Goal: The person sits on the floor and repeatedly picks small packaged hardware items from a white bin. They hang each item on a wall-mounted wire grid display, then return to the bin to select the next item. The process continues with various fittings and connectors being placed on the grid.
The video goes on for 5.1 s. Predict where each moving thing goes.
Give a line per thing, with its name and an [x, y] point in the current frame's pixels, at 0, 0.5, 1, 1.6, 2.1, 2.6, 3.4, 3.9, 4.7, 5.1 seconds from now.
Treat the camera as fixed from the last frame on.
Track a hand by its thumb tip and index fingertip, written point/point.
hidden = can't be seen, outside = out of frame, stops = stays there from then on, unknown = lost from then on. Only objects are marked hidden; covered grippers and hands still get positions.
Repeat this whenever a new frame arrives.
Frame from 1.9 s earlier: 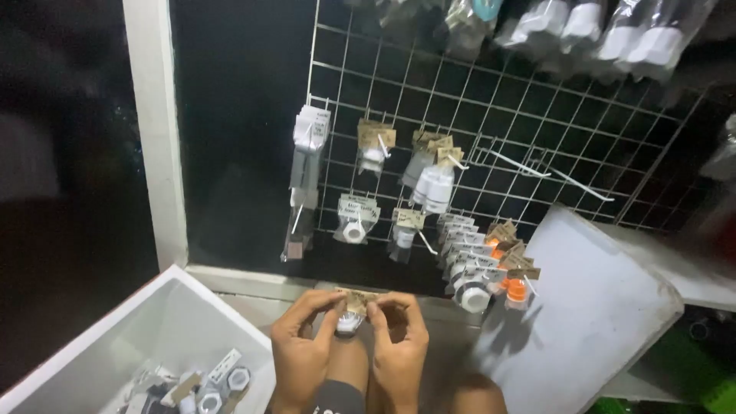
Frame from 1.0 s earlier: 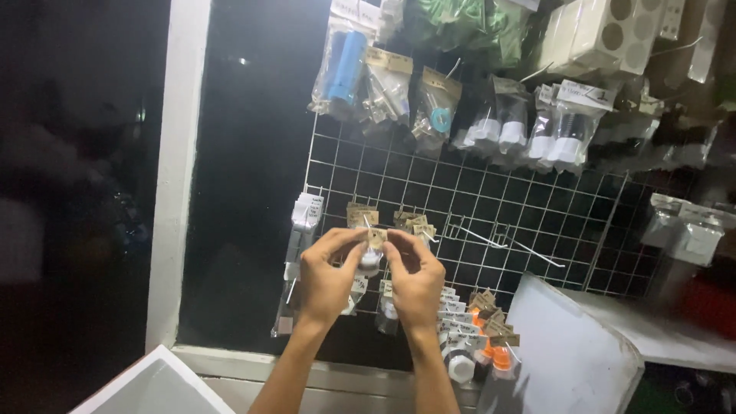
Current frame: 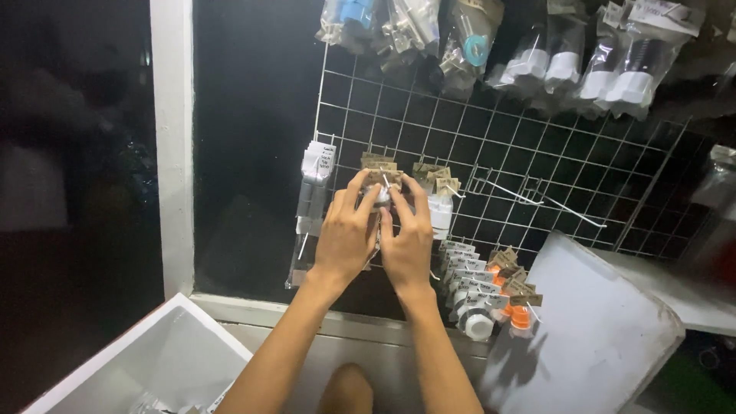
bagged white fitting with brown card: [383, 189] [380, 190] [375, 188] [371, 213] stops
bagged white nut with Mur Toren label: hidden hidden hidden hidden hidden hidden hidden [224, 404] [416, 356] [420, 344]
left hand: [374, 218]/[380, 187] [377, 225]/[381, 191] [377, 217]/[362, 182] [365, 228]/[345, 197] [260, 375]/[238, 331] outside outside outside/[199, 398] [400, 360]/[404, 345] [403, 382]/[406, 331]
right hand: [381, 206]/[387, 188] [381, 212]/[387, 191] [378, 214]/[392, 191] [379, 233]/[389, 209] [295, 357]/[307, 317] outside outside [247, 394]/[246, 371] [451, 377]/[459, 340] [432, 370]/[447, 336]

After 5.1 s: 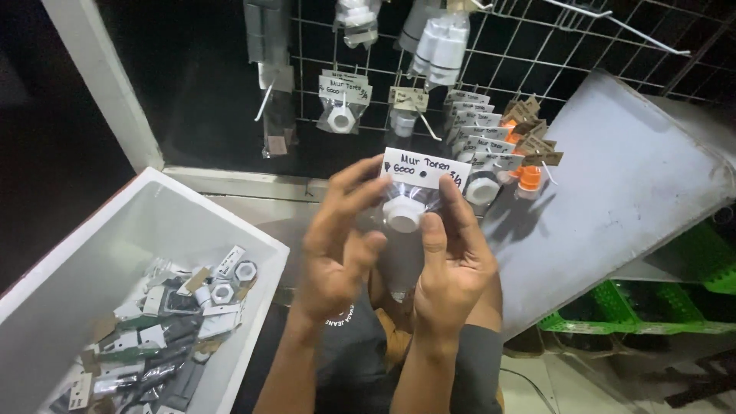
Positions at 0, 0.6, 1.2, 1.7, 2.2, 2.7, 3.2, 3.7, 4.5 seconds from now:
bagged white nut with Mur Toren label: [412, 195] [369, 203] [355, 223] [351, 230] [343, 207] [333, 145] [332, 138] [335, 120] [303, 136]
left hand: [387, 242]/[393, 181] [360, 245]/[362, 184] [356, 218]/[350, 200] [340, 213]/[346, 223] [344, 213]/[312, 182] [332, 144]/[326, 118] [339, 157]/[329, 118] [338, 149]/[335, 111] [276, 231]/[257, 200]
right hand: [426, 223]/[448, 183] [403, 223]/[406, 183] [363, 218]/[381, 201] [380, 210]/[383, 208] [373, 196]/[379, 188] [353, 133]/[364, 117] [355, 139]/[362, 119] [346, 137]/[352, 111] [292, 231]/[296, 205]

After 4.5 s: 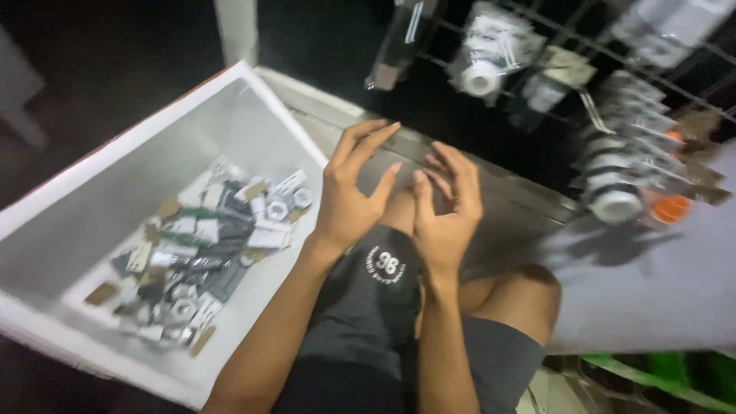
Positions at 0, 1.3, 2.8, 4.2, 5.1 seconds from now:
bagged gray pipe sockets with white label: hidden hidden [232, 173] [250, 181] [282, 186]
left hand: [400, 165]/[401, 123] [180, 197]/[176, 192] [231, 178]/[224, 181] [247, 179]/[244, 179] [277, 176]/[270, 174]
right hand: [418, 172]/[436, 145] [227, 291]/[209, 276] [258, 191]/[259, 185] [257, 191]/[260, 186] [290, 174]/[294, 165]

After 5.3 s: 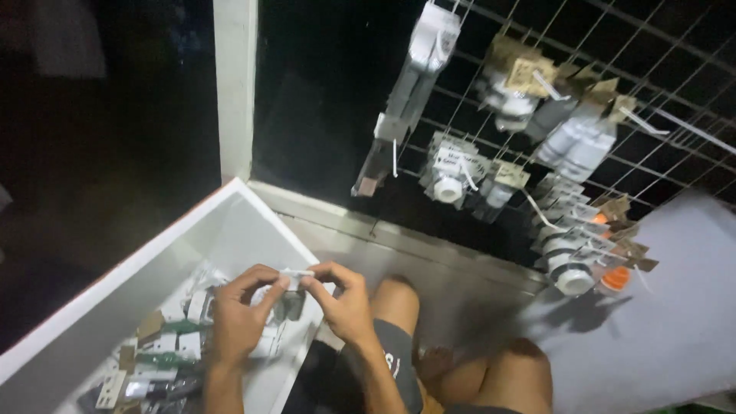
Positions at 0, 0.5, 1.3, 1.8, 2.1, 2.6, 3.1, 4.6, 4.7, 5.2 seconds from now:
bagged gray pipe sockets with white label: [293, 296] [345, 287] [326, 296] [328, 295] [316, 279] [336, 265] [384, 235] [422, 111] [427, 106] [430, 88]
left hand: [286, 288]/[286, 285] [354, 318]/[343, 306] [329, 310]/[319, 291] [330, 312]/[322, 298] [318, 301]/[304, 290] [331, 306]/[324, 297] [375, 270]/[368, 217] [418, 154]/[430, 76] [413, 151]/[426, 82] [410, 126]/[433, 70]
right hand: [306, 284]/[306, 276] [362, 267]/[362, 269] [318, 300]/[325, 298] [329, 297]/[334, 290] [312, 315]/[319, 298] [331, 296]/[335, 290] [378, 278]/[381, 271] [418, 145]/[448, 76] [421, 140]/[449, 75] [421, 127]/[435, 64]

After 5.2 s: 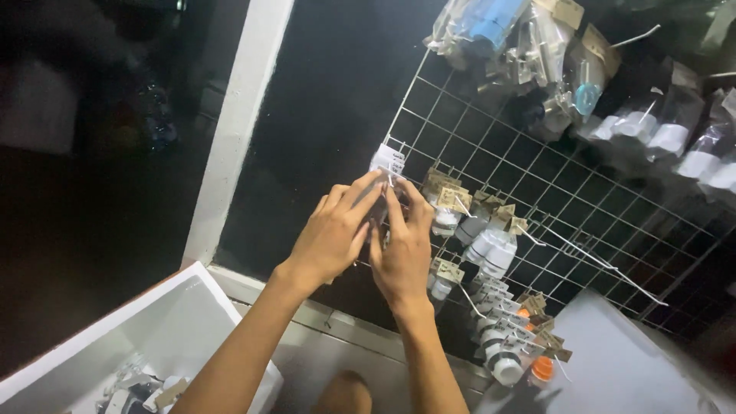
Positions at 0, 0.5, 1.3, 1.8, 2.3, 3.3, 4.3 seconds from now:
bagged gray pipe sockets with white label: [381, 201] [378, 198] [365, 194] stops
bagged white square switch with label: hidden hidden hidden hidden hidden [190, 390] outside
left hand: [366, 225]/[383, 189] [356, 229]/[378, 191] [205, 375]/[193, 344] outside outside [181, 405]/[170, 393] [158, 407]/[156, 409]
right hand: [374, 226]/[384, 185] [372, 232]/[385, 190] [234, 383]/[244, 344] outside outside [253, 363]/[223, 375] [202, 408]/[205, 400]

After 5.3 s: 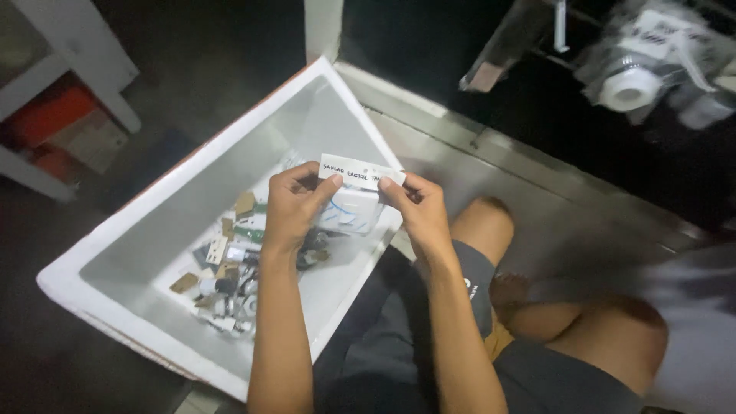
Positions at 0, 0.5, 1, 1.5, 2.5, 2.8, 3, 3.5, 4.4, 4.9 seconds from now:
bagged white square switch with label: [354, 199] [628, 200] outside outside outside outside outside outside outside outside
left hand: [339, 180]/[335, 188] [671, 157]/[676, 155] unknown
right hand: [383, 185]/[385, 173] [734, 186]/[714, 195] unknown

